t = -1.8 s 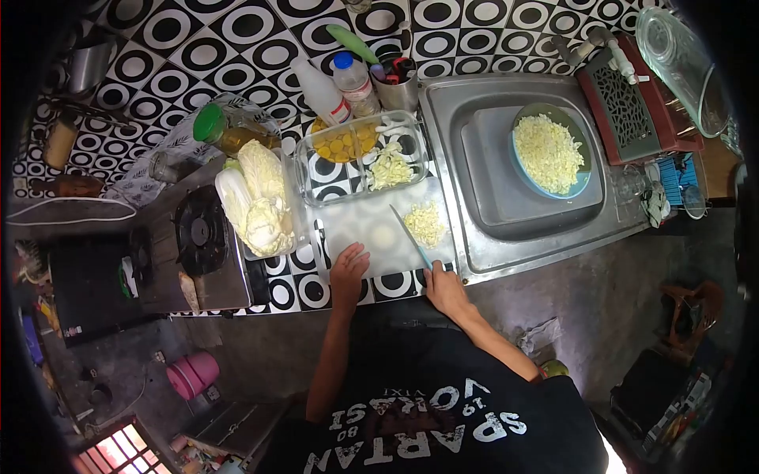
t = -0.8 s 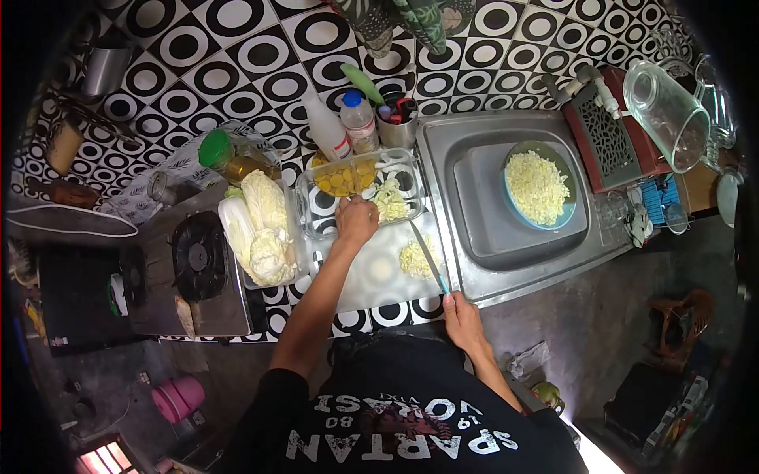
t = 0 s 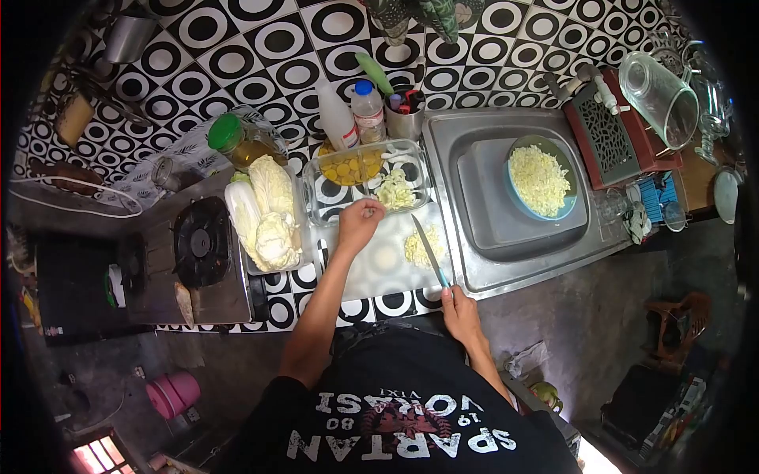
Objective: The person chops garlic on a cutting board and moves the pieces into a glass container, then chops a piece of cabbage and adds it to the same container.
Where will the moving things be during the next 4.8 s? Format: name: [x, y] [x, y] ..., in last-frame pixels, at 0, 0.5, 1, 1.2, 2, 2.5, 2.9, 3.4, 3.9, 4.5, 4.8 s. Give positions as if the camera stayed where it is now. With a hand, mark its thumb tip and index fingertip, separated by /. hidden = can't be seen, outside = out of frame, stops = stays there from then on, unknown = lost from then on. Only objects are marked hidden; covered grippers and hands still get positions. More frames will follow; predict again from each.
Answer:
knife with light blue handle: [433, 258] [416, 274] [404, 273] [404, 275] [394, 258] [401, 277] [396, 268] [394, 263] [397, 274] [389, 259] [392, 272]
pale yellow cabbage strip: [370, 211] [371, 260] [378, 258] [379, 259] [380, 265] stops
left hand: [381, 211]/[380, 209] [369, 267]/[366, 257] [385, 261]/[387, 257] [385, 259]/[387, 256] [386, 265]/[387, 262] [385, 263]/[386, 261] [384, 265]/[385, 260] stops
right hand: [445, 290]/[447, 298] [431, 301]/[436, 309] [416, 294]/[424, 304] [414, 296]/[423, 304] [402, 279]/[413, 287] [410, 300]/[419, 308] [404, 292]/[412, 299] [403, 287]/[411, 294] [406, 300]/[415, 305] [398, 282]/[408, 288] [402, 298]/[412, 301]

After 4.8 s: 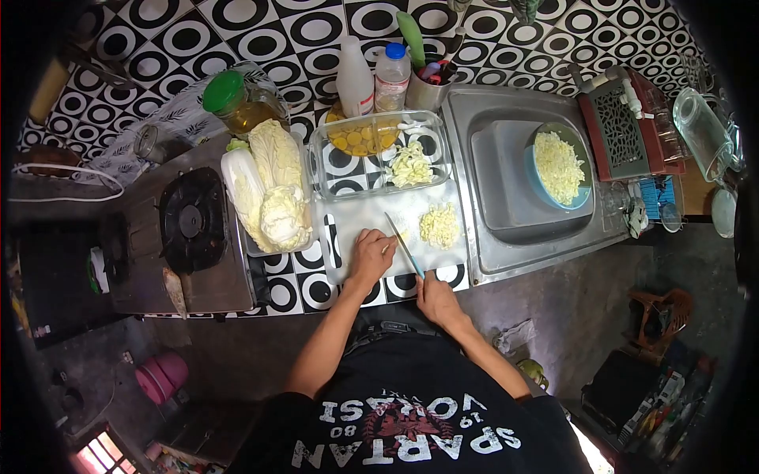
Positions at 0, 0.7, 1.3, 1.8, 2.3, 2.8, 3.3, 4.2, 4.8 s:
knife with light blue handle: [407, 252] [400, 236] [411, 257] [407, 262] [404, 257] [405, 253] [394, 239] stops
left hand: [393, 245]/[393, 241] [393, 245]/[393, 240] [387, 255]/[384, 247] [387, 253]/[385, 249] [380, 262]/[379, 252] [382, 259]/[383, 249] stops
right hand: [418, 280]/[427, 283] [412, 262]/[419, 264] [427, 290]/[424, 260] [417, 303]/[416, 266] [416, 294]/[411, 261] [417, 293]/[414, 255] [409, 277]/[403, 241] [403, 268]/[399, 236] [407, 277]/[402, 244]

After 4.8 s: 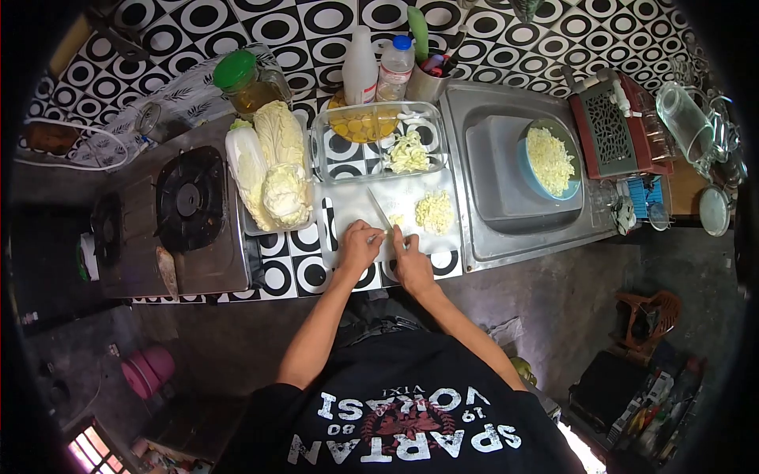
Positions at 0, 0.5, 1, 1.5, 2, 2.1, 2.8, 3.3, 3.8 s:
right hand: [403, 261]/[398, 228] [408, 281]/[404, 241] [398, 259]/[394, 223] [399, 264]/[396, 231] [400, 279]/[401, 237] [401, 276]/[400, 237] [403, 275]/[400, 239] [397, 263]/[394, 228] [391, 254]/[389, 221]

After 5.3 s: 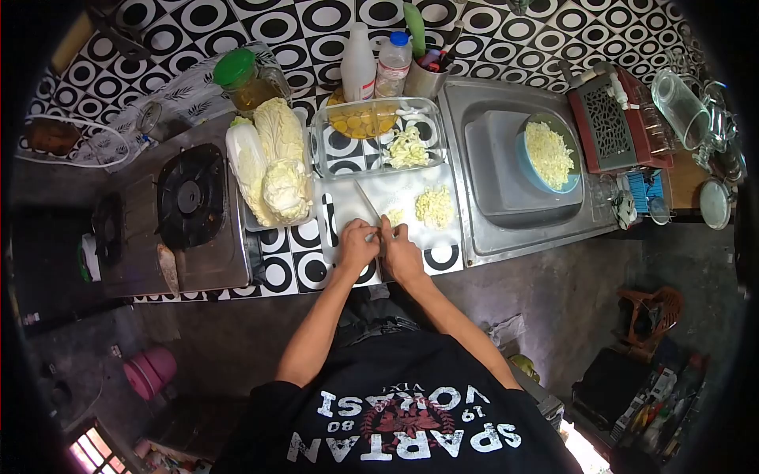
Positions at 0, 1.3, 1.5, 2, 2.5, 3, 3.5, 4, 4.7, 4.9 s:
knife with light blue handle: [378, 217] [379, 218] [383, 224] [378, 218] [381, 225] [384, 227] [418, 214] [440, 221] [456, 231] [466, 234]
left hand: [374, 235]/[376, 228] [374, 235]/[376, 230] [374, 233]/[376, 229] [374, 235]/[375, 230] [374, 233]/[375, 230] [367, 234]/[370, 226] [358, 244]/[355, 234] [415, 231]/[417, 218] [430, 237]/[451, 221] [419, 229]/[438, 211]
right hand: [389, 252]/[386, 217] [389, 250]/[385, 218] [393, 261]/[390, 224] [387, 253]/[385, 218] [388, 258]/[387, 225] [394, 262]/[390, 229] [420, 251]/[422, 218] [460, 254]/[450, 233] [476, 253]/[467, 239] [494, 259]/[488, 248]

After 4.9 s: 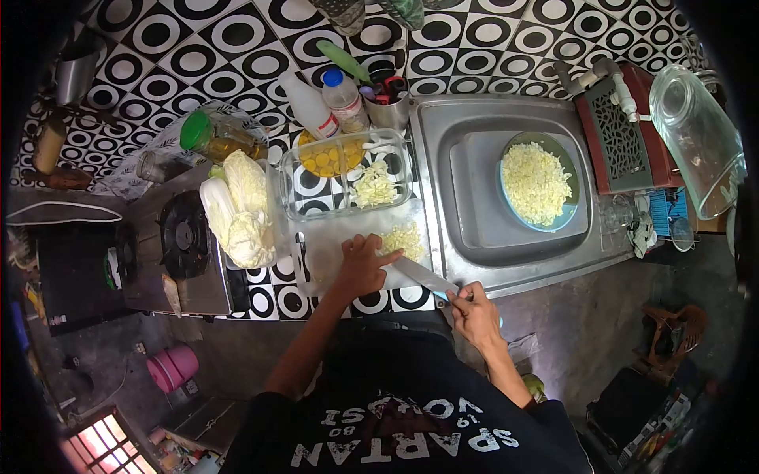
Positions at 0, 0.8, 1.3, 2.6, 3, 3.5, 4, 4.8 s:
knife with light blue handle: [427, 280] [419, 277] [432, 270] [404, 279] [379, 290] [378, 284] [372, 276] [367, 267]
small white cabbage piece: hidden hidden [365, 180] [350, 271] [353, 277] [356, 266] stops
left hand: [379, 272]/[399, 254] [364, 262]/[387, 246] [369, 181]/[362, 172] [346, 272]/[349, 266] [354, 283]/[357, 273] [357, 272]/[360, 266] stops
right hand: [456, 307]/[450, 296] [438, 300]/[435, 285] [442, 293]/[443, 279] [411, 309]/[414, 299] [389, 315]/[391, 304] [384, 309]/[387, 292] [382, 309]/[378, 284] [374, 306]/[375, 275]

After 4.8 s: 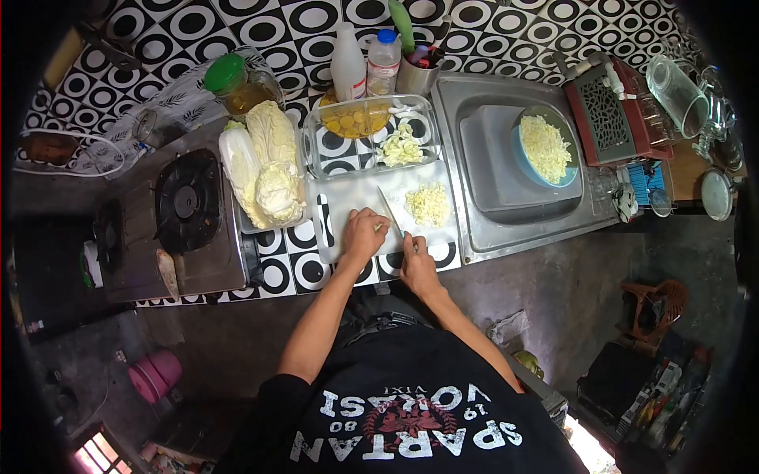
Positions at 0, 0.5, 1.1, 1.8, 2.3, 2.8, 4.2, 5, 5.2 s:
knife with light blue handle: [397, 225] [396, 224] [394, 222] [393, 224] [388, 215] [389, 218] [385, 213] [388, 225] [386, 225]
right hand: [405, 265]/[407, 233] [404, 267]/[407, 232] [403, 263]/[405, 228] [399, 264]/[401, 230] [398, 255]/[398, 221] [397, 255]/[397, 224] [396, 250]/[394, 218] [401, 262]/[397, 233] [395, 264]/[396, 233]

